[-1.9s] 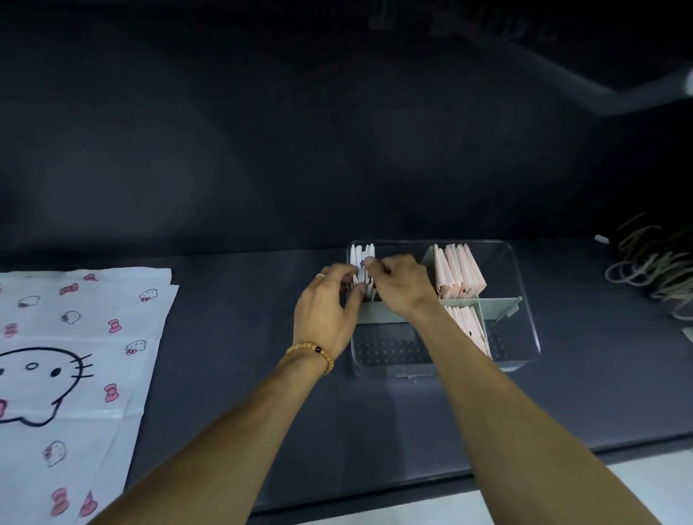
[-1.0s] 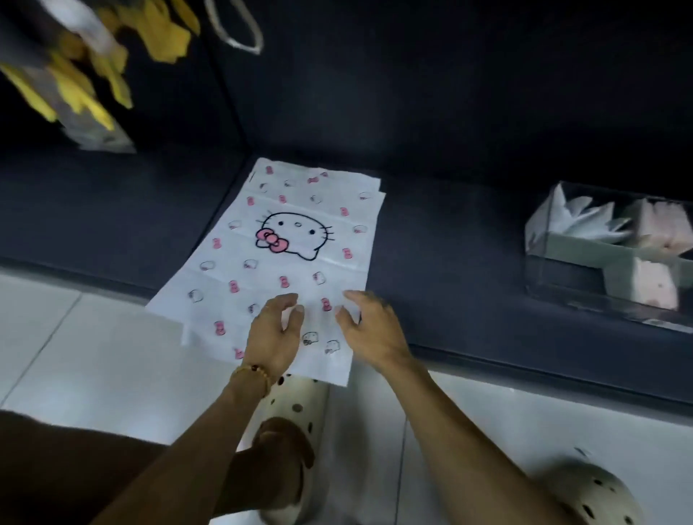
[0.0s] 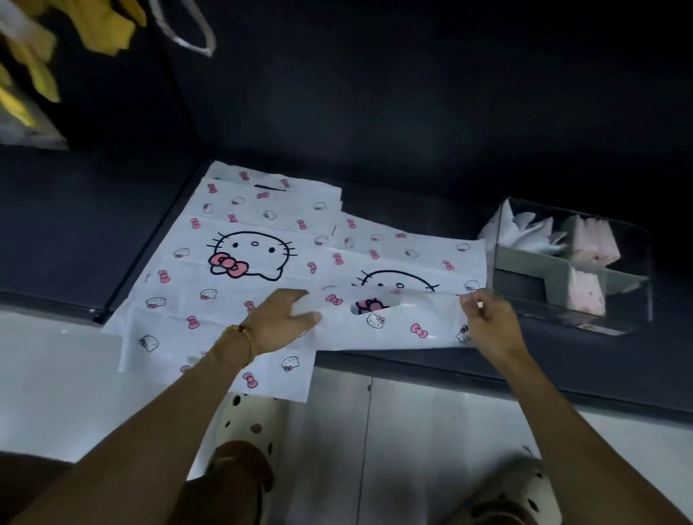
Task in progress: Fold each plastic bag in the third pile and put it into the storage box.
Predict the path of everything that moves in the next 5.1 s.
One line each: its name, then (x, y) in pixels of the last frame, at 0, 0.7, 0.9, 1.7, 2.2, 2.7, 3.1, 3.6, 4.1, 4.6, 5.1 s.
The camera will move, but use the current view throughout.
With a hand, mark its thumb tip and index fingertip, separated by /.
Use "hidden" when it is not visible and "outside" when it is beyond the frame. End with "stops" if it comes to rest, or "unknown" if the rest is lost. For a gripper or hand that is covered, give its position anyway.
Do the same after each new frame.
white Hello Kitty plastic bag: (392, 301) (390, 334) (387, 335) (384, 305) (379, 300) (377, 299) (382, 285) (389, 322) (389, 320) (389, 319) (393, 326)
left hand: (321, 310)/(323, 304) (340, 312)/(321, 293) (336, 298)/(303, 286) (362, 321)/(367, 294) (363, 337)/(366, 300) (366, 341)/(371, 303) (360, 318)/(373, 300) (335, 299)/(316, 313) (333, 282)/(310, 277) (361, 313)/(364, 282) (364, 317)/(362, 283)
right hand: (463, 296)/(460, 306) (469, 338)/(470, 348) (466, 344)/(470, 342) (457, 304)/(463, 280) (386, 338)/(388, 309) (421, 357)/(422, 334) (423, 342)/(431, 327) (467, 333)/(467, 341) (467, 319)/(476, 331) (469, 320)/(481, 324) (383, 320)/(387, 292)

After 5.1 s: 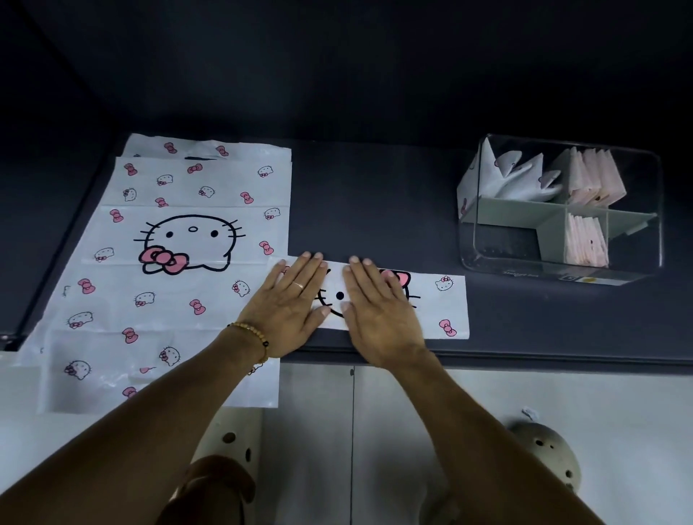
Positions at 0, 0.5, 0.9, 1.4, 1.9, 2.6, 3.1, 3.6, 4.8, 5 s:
white Hello Kitty plastic bag: (370, 301) (367, 297) (354, 288) (352, 276) (356, 275) (348, 289) (363, 285) (358, 280) (371, 314) (371, 306)
left hand: (327, 303)/(323, 261) (328, 302)/(322, 260) (311, 362)/(320, 308) (319, 313)/(301, 327) (328, 289)/(327, 285) (333, 301)/(327, 254) (329, 290)/(325, 265) (381, 298)/(393, 261) (355, 344)/(360, 323) (350, 310)/(334, 328)
right hand: (350, 302)/(353, 269) (411, 321)/(422, 288) (405, 302)/(389, 262) (350, 305)/(350, 323) (378, 289)/(373, 307) (371, 265)/(380, 268) (391, 307)/(405, 278) (390, 313)/(406, 277) (394, 346)/(390, 332) (389, 313)/(397, 316)

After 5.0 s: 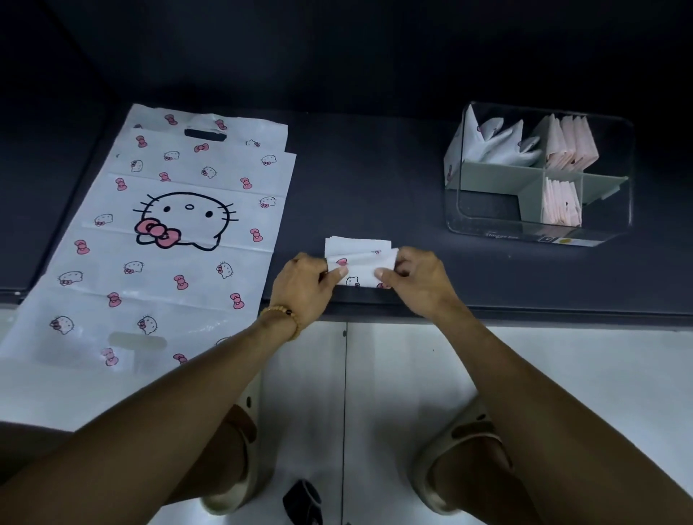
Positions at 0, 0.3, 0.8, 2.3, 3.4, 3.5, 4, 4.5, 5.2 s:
white Hello Kitty plastic bag: (361, 263) (357, 259) (365, 262) (365, 266) (575, 153) (566, 136) (497, 128) (544, 128) hidden
white Hello Kitty plastic bag: (179, 236) (179, 236) (179, 236) (179, 236) (179, 236) (179, 236) (179, 236) (179, 236) (211, 237)
bunch of folded white bags: (495, 143) (495, 143) (495, 143) (495, 143) (501, 141) (492, 132) (479, 125) (492, 137) (492, 137)
left hand: (341, 266)/(326, 284) (341, 254)/(325, 264) (343, 267)/(347, 248) (363, 253)/(358, 247) (495, 142)/(487, 141) (484, 141)/(476, 140) (482, 142)/(481, 129) (425, 146)/(424, 139) (124, 295)/(123, 284)
right hand: (377, 270)/(384, 272) (384, 252)/(389, 263) (384, 265)/(390, 244) (393, 265)/(394, 240) (612, 161)/(594, 171) (602, 142)/(585, 162) (505, 121)/(493, 135) (526, 135)/(519, 133) (199, 331)/(207, 282)

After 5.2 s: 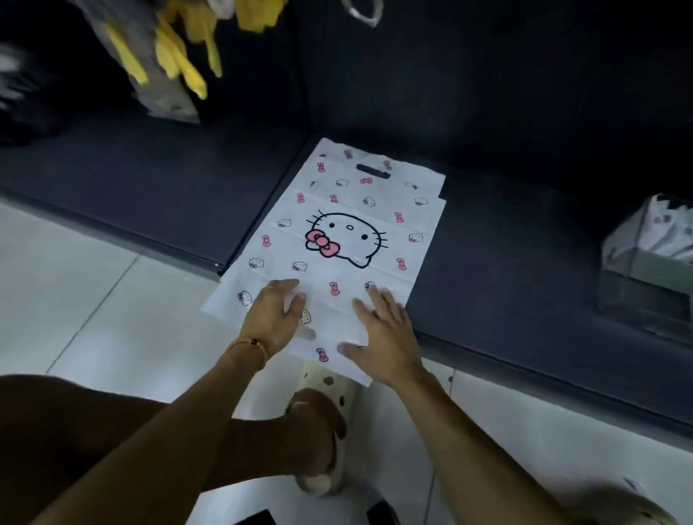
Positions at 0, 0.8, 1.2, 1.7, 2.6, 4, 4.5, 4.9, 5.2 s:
white Hello Kitty plastic bag: (340, 254) (450, 270) (466, 309) (458, 314) (459, 294) (455, 283) (468, 285) (454, 311) (455, 311)
left hand: (301, 291)/(297, 281) (385, 300)/(384, 295) (424, 269)/(405, 266) (416, 285)/(398, 273) (448, 301)/(451, 275) (460, 331)/(461, 287) (447, 283)/(434, 295) (421, 270)/(408, 274) (424, 264)/(403, 259)
right hand: (343, 337)/(356, 297) (519, 282)/(518, 301) (585, 295)/(577, 301) (559, 337)/(561, 342) (562, 317)/(566, 308) (520, 338)/(522, 328) (557, 329)/(559, 343) (565, 331)/(570, 351) (566, 324)/(572, 349)

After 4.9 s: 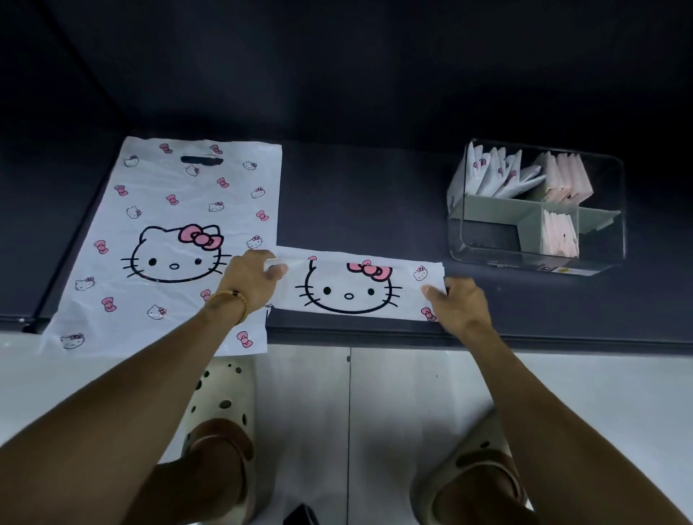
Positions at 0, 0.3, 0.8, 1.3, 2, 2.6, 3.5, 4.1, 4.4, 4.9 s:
white Hello Kitty plastic bag: (355, 285) (356, 282) (355, 282) (359, 284) (359, 282) (352, 275) (339, 276) stops
left hand: (282, 261)/(273, 268) (287, 253)/(268, 252) (305, 278)/(317, 249) (315, 288)/(314, 249) (317, 287)/(314, 250) (303, 334)/(317, 314) (318, 281)/(309, 294) (329, 285)/(327, 258) (330, 292)/(323, 266) (359, 288)/(364, 250)
right hand: (428, 284)/(436, 301) (428, 277)/(438, 299) (430, 277)/(443, 299) (321, 284)/(324, 247) (415, 297)/(421, 270) (356, 333)/(354, 307) (369, 267)/(376, 282) (373, 266)/(387, 251) (358, 307)/(382, 272) (359, 309)/(383, 273)

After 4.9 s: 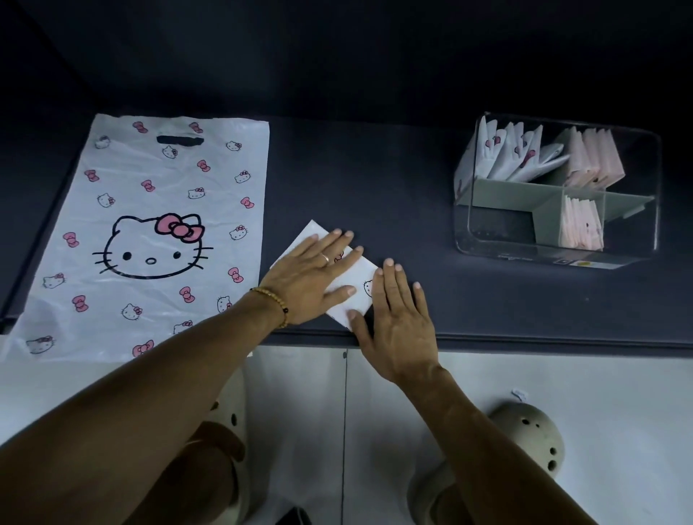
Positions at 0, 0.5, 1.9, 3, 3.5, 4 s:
white Hello Kitty plastic bag: (330, 276) (345, 316) (355, 298) (347, 298) (417, 266) (626, 197)
bunch of folded white bags: (510, 153) (510, 153) (510, 153) (510, 153) (510, 153) (540, 146)
left hand: (353, 285)/(360, 242) (361, 324)/(363, 262) (326, 304)/(339, 260) (345, 280)/(329, 262) (412, 253)/(403, 250) (561, 157)/(556, 134)
right hand: (353, 309)/(381, 267) (363, 363)/(365, 304) (373, 303)/(373, 270) (375, 305)/(375, 272) (453, 254)/(437, 274) (660, 211)/(634, 218)

